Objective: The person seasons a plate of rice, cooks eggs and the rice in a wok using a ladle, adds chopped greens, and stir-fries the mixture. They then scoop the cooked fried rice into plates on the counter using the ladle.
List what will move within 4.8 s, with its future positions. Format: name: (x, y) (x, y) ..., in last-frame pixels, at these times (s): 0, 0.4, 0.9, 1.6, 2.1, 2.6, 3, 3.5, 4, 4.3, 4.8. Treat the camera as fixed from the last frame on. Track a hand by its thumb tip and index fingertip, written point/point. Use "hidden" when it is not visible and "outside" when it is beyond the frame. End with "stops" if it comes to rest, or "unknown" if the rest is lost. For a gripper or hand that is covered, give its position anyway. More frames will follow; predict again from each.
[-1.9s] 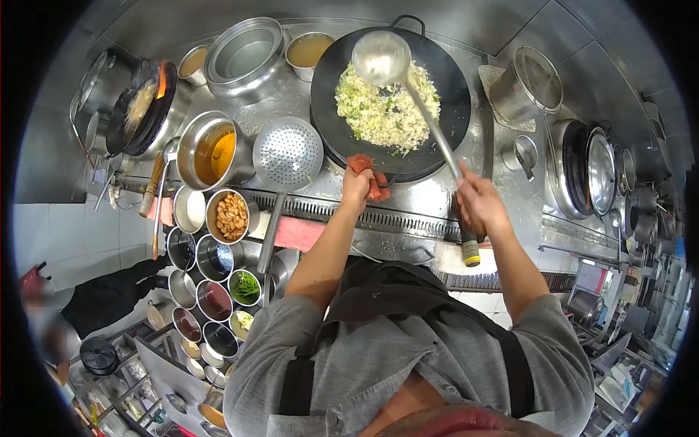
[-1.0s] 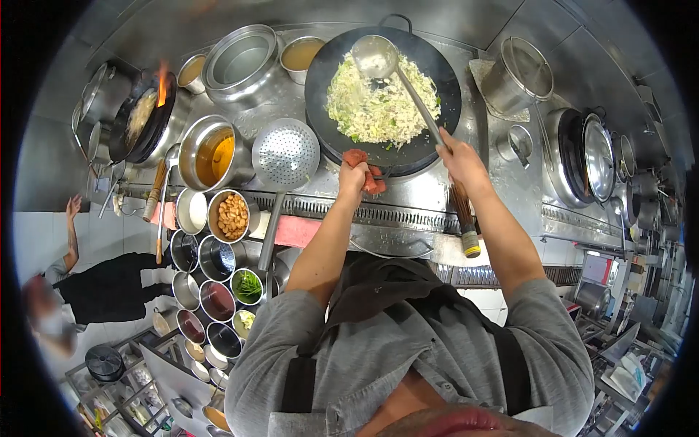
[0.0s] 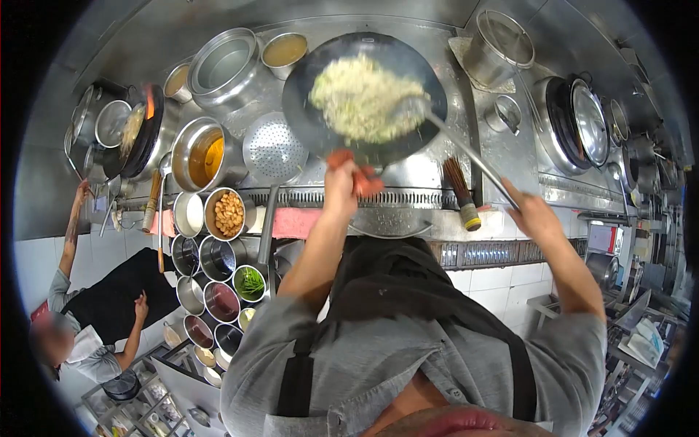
black wok: (365, 98) (366, 118) (362, 126) (365, 86) (366, 84) (364, 91) (365, 122) (368, 104) (369, 94) (370, 88) (378, 86)
steel ladle with wooden handle: (464, 147) (427, 123) (436, 145) (454, 125) (427, 140) (436, 148) (448, 174) (438, 156) (417, 140) (411, 143) (411, 143)
red-orange cloth: (357, 175) (353, 213) (354, 227) (354, 159) (353, 158) (353, 157) (356, 186) (356, 173) (356, 163) stops
left hand: (354, 170)/(352, 155) (352, 209)/(350, 194) (355, 218)/(354, 195) (353, 154)/(352, 142) (354, 150)/(353, 140) (354, 149)/(354, 140) (354, 177)/(354, 169) (354, 173)/(353, 158) (355, 157)/(355, 145) stops
right hand: (513, 213)/(507, 180) (465, 186)/(461, 159) (480, 207)/(477, 177) (482, 180)/(482, 156) (467, 183)/(461, 157) (470, 196)/(466, 171) (505, 236)/(497, 207) (483, 207)/(479, 182) (453, 195)/(452, 172) (448, 249)/(451, 249) (413, 251)/(416, 247)

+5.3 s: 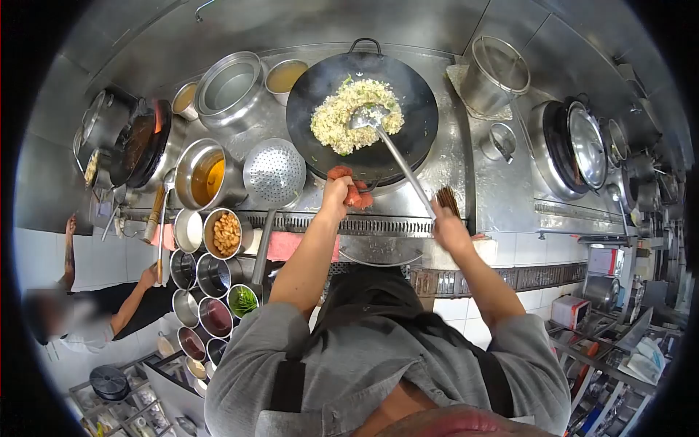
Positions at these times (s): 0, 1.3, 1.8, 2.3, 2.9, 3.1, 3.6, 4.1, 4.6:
black wok: (362, 116) (352, 137) (368, 116) (375, 119) (359, 127) (355, 161) (354, 146) stops
steel ladle with wooden handle: (403, 165) (423, 178) (410, 167) (410, 167) (431, 174) (434, 211) (431, 204) (445, 200) (454, 170)
red-orange cloth: (351, 188) (336, 210) (346, 188) (346, 190) (348, 192) (340, 233) (336, 216) (340, 208) (341, 209)
left hand: (351, 183)/(350, 170) (336, 207)/(336, 191) (348, 182)/(348, 170) (346, 182)/(345, 170) (347, 190)/(348, 180) (337, 217)/(341, 209) (334, 214)/(336, 197) (337, 208)/(341, 196) (340, 208)/(340, 191)
right hand: (439, 223)/(439, 200) (464, 245)/(461, 219) (484, 159)/(497, 146) (501, 168)/(513, 158) (473, 237)/(474, 219) (495, 265)/(496, 248) (488, 263)/(487, 239) (496, 256)/(494, 233) (469, 257)/(478, 229)

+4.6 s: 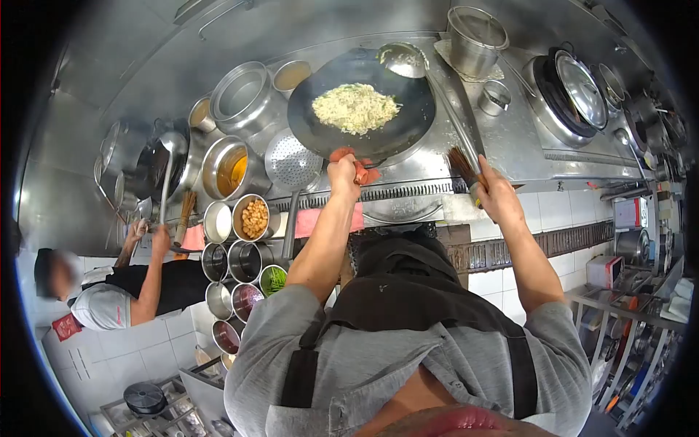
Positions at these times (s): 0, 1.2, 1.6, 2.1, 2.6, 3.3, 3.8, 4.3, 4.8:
black wok: (362, 106) (548, 282) (547, 367) (548, 405) (562, 386) (574, 365) (591, 329) (605, 312) (567, 318)
steel ladle with wooden handle: (450, 114) (508, 348) (502, 400) outside outside (535, 396) (574, 378) (577, 385) (538, 356)
red-orange cloth: (356, 166) (479, 290) (519, 333) (537, 373) (541, 363) (553, 347) (563, 323) (568, 314) (538, 310)
left hand: (355, 163)/(353, 151) (487, 292)/(496, 272) (524, 336)/(531, 331) (542, 375)/(545, 373) (547, 364)/(552, 360) (559, 348)/(562, 344) (564, 322)/(567, 317) (571, 314)/(576, 308) (544, 309)/(546, 305)
right hand: (481, 185)/(483, 157) (485, 397)/(503, 375) (474, 426)/(485, 417) outside outside (497, 411)/(499, 411) (536, 402)/(544, 400) (538, 405)/(552, 404) (531, 383)/(532, 371)

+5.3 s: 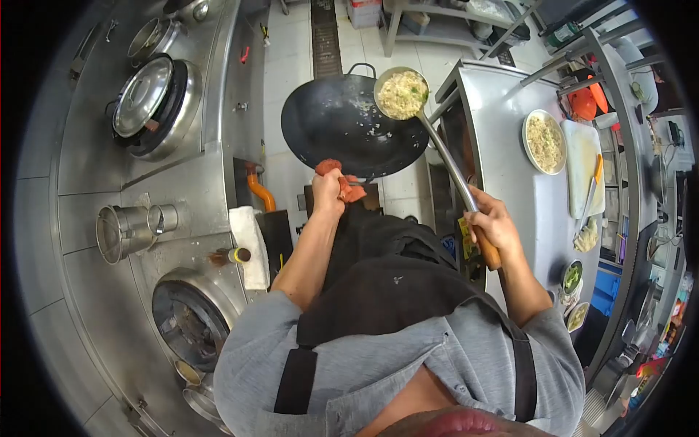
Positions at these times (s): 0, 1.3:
black wok: (354, 127) (344, 147)
steel ladle with wooden handle: (444, 155) (574, 198)
red-orange cloth: (343, 182) (328, 185)
left hand: (340, 176)/(341, 169) (324, 174)/(324, 175)
right hand: (467, 216)/(462, 189) (558, 249)/(568, 226)

